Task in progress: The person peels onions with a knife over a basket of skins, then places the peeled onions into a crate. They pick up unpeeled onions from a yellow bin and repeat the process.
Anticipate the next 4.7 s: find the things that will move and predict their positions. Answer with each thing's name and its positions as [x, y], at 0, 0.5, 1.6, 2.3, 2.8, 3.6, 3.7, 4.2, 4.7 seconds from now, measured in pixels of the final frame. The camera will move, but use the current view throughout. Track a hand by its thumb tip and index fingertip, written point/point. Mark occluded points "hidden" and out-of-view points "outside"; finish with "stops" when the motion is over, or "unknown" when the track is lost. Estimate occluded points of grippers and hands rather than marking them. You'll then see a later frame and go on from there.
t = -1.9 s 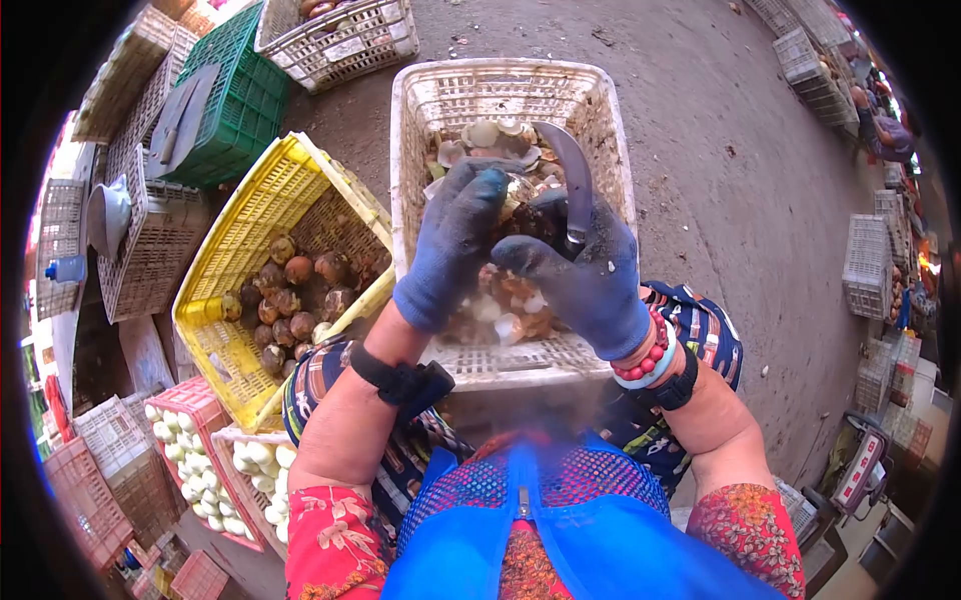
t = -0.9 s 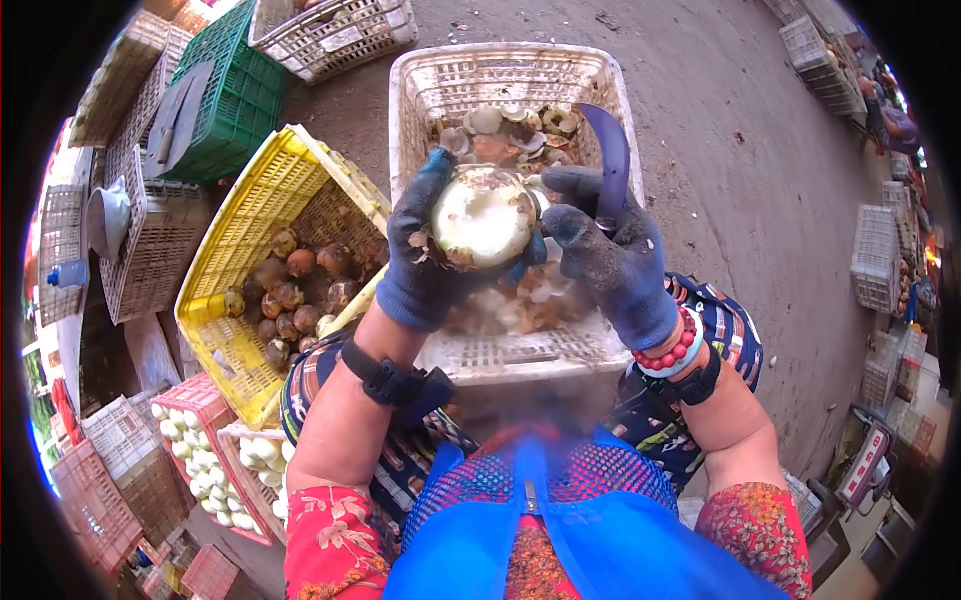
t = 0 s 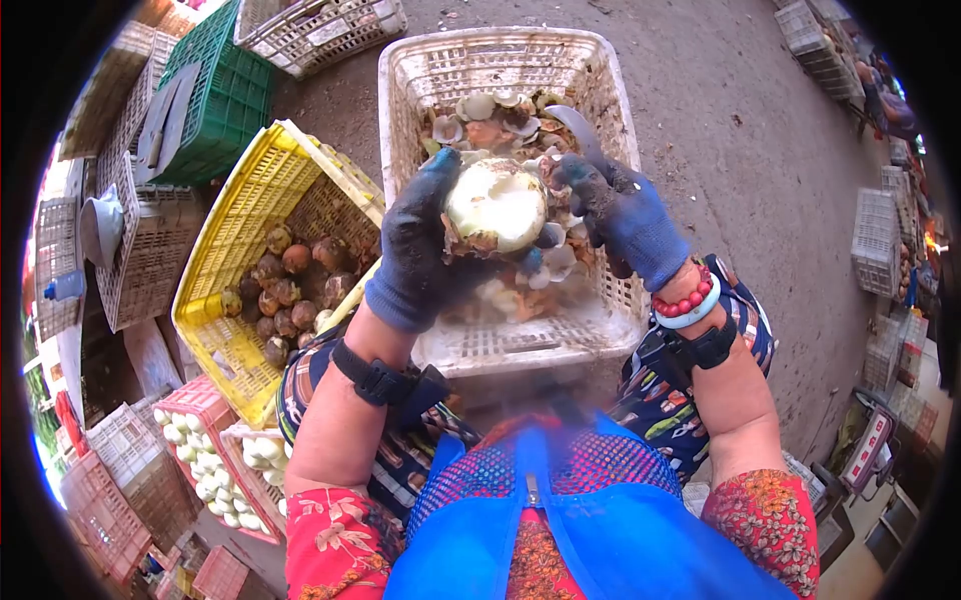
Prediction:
curved knife: [595, 157] [573, 162] [591, 160] [591, 164] [545, 217] [535, 227] [527, 221] [537, 208] [549, 192]
onion: [494, 207] [508, 208] [514, 183] [487, 181] [501, 192] [518, 219] [520, 224] [501, 196] [479, 182]
left hand: [519, 239]/[499, 172] [461, 157]/[521, 166] [476, 155]/[495, 162] [450, 178]/[503, 141] [494, 209]/[520, 169] [529, 232]/[540, 213] [527, 231]/[539, 214] [509, 214]/[522, 175] [483, 199]/[478, 150]
right hand: [570, 165]/[559, 175] [553, 198]/[535, 146] [567, 163]/[545, 165] [577, 181]/[544, 154] [555, 225]/[554, 161] [552, 230]/[548, 185] [555, 236]/[550, 182] [560, 188]/[565, 175] [540, 227]/[516, 185]

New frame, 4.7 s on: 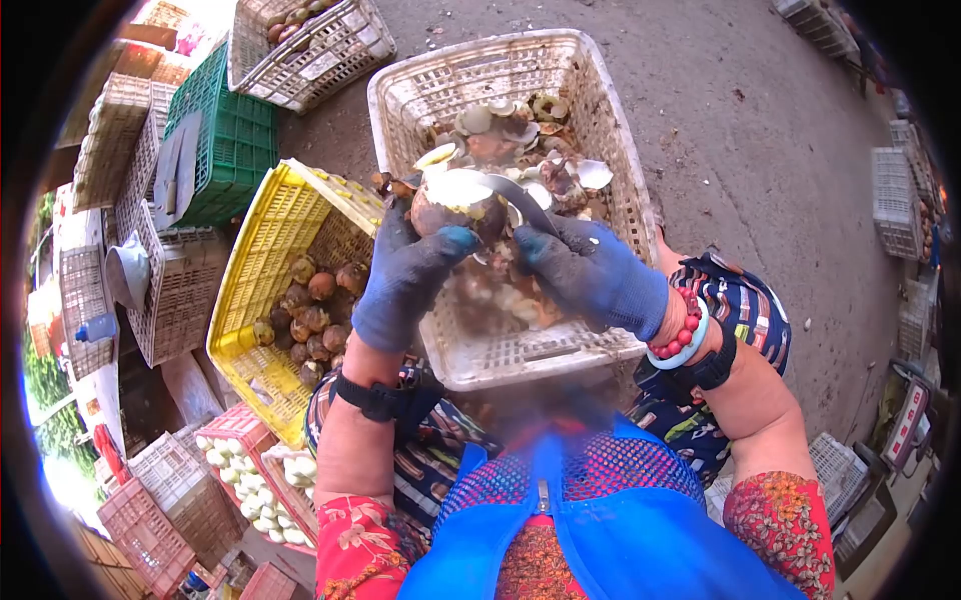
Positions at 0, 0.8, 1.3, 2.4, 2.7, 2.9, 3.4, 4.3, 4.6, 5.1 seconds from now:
curved knife: [529, 207] [546, 187] [539, 208] [564, 190] [564, 187] [564, 180] [569, 175] [546, 183] [570, 167] [560, 173]
onion: [458, 208] [461, 199] [419, 168] [496, 224] [490, 212] [486, 209] [428, 190] [491, 216] [495, 207] [485, 222]
left hand: [458, 227]/[458, 174] [450, 209]/[466, 163] [363, 168]/[437, 140] [453, 202]/[496, 188] [440, 183]/[485, 181] [447, 188]/[488, 186] [379, 173]/[451, 170] [437, 187]/[507, 204] [444, 179]/[488, 184] [461, 191]/[499, 201]
right hand: [523, 244]/[498, 204] [535, 221]/[515, 206] [519, 256]/[509, 256] [539, 249]/[524, 226] [543, 222]/[535, 223] [539, 218]/[533, 214] [554, 208]/[551, 188] [527, 219]/[510, 213] [543, 206]/[532, 189] [529, 222]/[521, 203]

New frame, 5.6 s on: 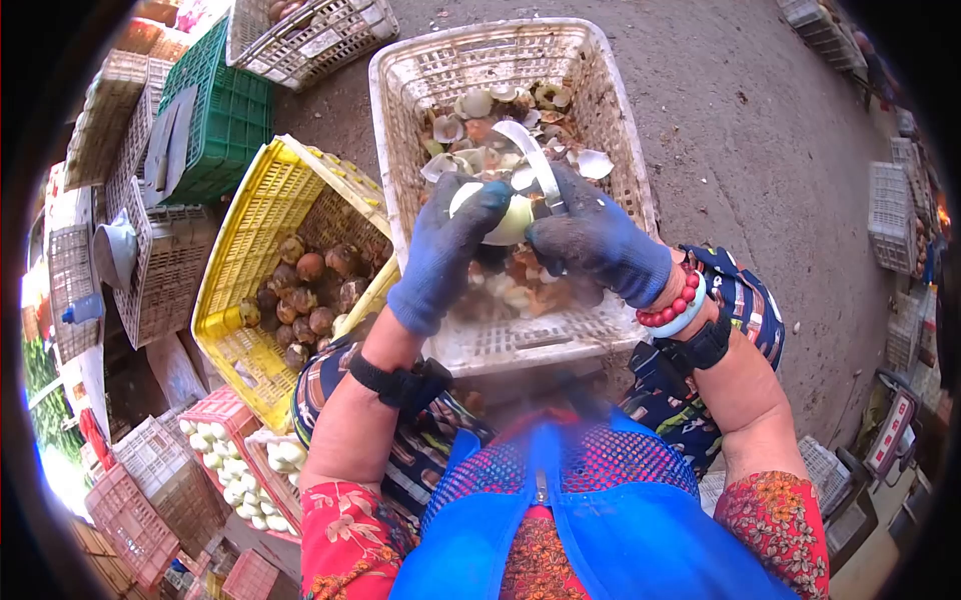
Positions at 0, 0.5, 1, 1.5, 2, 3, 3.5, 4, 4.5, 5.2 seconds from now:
curved knife: [545, 177] [562, 166] [568, 158] [541, 175] [567, 161] [598, 141] [543, 181] [565, 160] [596, 141] [521, 157]
onion: [493, 213] [491, 202] [476, 195] [486, 205] [471, 196] [487, 206] [488, 206] [496, 208] [462, 202] [307, 279]
left hand: [495, 190]/[498, 190] [488, 179]/[485, 173] [448, 180]/[480, 168] [493, 195]/[491, 179] [420, 174]/[487, 171] [529, 251]/[485, 168] [535, 240]/[487, 171] [537, 241]/[501, 184] [419, 177]/[484, 185] [235, 279]/[329, 242]
right hand: [532, 237]/[519, 200] [533, 202]/[530, 191] [539, 185]/[526, 178] [521, 232]/[518, 189] [542, 221]/[531, 183] [580, 174]/[574, 166] [529, 213]/[537, 217] [539, 219]/[532, 194] [552, 200]/[541, 191] [499, 204]/[498, 203]

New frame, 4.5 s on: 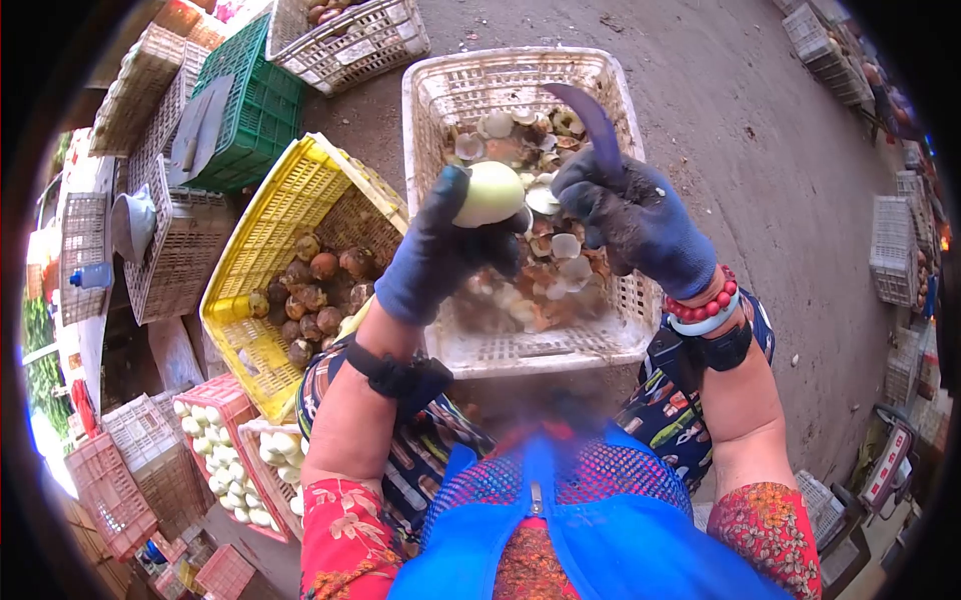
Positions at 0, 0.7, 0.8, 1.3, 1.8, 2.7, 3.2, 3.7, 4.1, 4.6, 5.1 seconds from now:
curved knife: [605, 147] [539, 162] [544, 158] [517, 202] [523, 199] [514, 197] [504, 199] [494, 200] [565, 209] [577, 149] [549, 152]
onion: [485, 195] [339, 243] [244, 293] [296, 523] hidden hidden hidden hidden hidden hidden hidden
onion: hidden hidden hidden hidden hidden hidden [374, 244] [431, 222] [518, 214] [531, 168] [450, 199]
left hand: [451, 168]/[505, 185] [272, 233]/[364, 213] [190, 305]/[262, 267] [278, 521]/[295, 519] [271, 495]/[284, 499] [385, 264]/[379, 253] [375, 234]/[381, 228] [418, 200]/[426, 171] [490, 174]/[490, 168] [483, 154]/[533, 188] [403, 182]/[461, 154]
right hand: [566, 194]/[556, 188] [518, 202]/[517, 203] [525, 196]/[517, 196] [506, 234]/[514, 236] [509, 231]/[503, 227] [510, 205]/[504, 218] [492, 215]/[495, 224] [461, 238]/[457, 175] [541, 232]/[516, 207] [514, 206]/[551, 147] [522, 183]/[519, 181]

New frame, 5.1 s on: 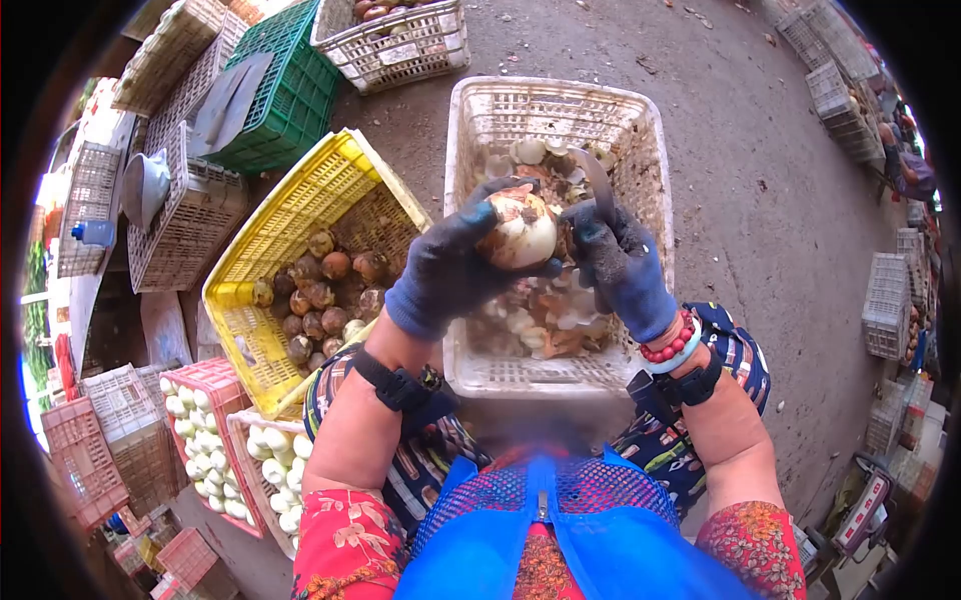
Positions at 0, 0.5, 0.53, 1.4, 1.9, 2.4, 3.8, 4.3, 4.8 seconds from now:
curved knife: [604, 198] [580, 218] [581, 219] [555, 264] [555, 279] [560, 249] [612, 199] [616, 208] [646, 232]
onion: [517, 229] [496, 223] [493, 226] [502, 249] [526, 238] [525, 225] [549, 228] [519, 210] [527, 215]
left hand: [480, 206]/[527, 186] [480, 214]/[511, 187] [480, 211]/[506, 187] [516, 247]/[503, 210] [499, 196]/[519, 203] [490, 184]/[513, 185] [574, 252]/[552, 198] [476, 173]/[542, 194] [474, 169]/[539, 185]
right hand: [577, 223]/[571, 220] [577, 238]/[564, 241] [578, 238]/[564, 245] [549, 280]/[532, 252] [549, 266]/[529, 305] [550, 266]/[549, 240] [584, 218]/[584, 180] [589, 224]/[587, 221] [643, 191]/[608, 191]

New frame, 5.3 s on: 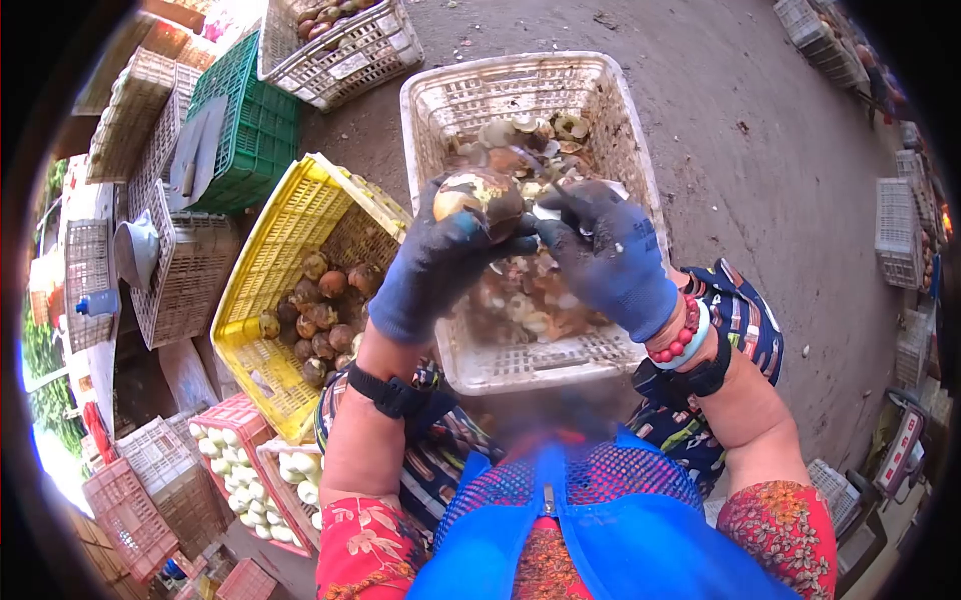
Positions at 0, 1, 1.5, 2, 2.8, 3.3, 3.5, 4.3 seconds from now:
curved knife: [578, 210] [538, 236] [573, 192] [552, 206] [569, 192] [574, 184] stops
onion: [478, 207] [501, 221] [485, 233] [466, 202] [448, 179] [512, 226] stops
left hand: [463, 215]/[494, 183] [514, 236]/[516, 203] [486, 251]/[497, 198] [483, 227]/[464, 167] [435, 174]/[450, 146] [524, 265]/[506, 178] stops
right hand: [556, 226]/[553, 199] [555, 248]/[546, 202] [571, 204]/[582, 182] [544, 235]/[535, 263] [540, 242]/[539, 241] [558, 226]/[533, 210] [547, 222]/[523, 197] [550, 228]/[520, 203]

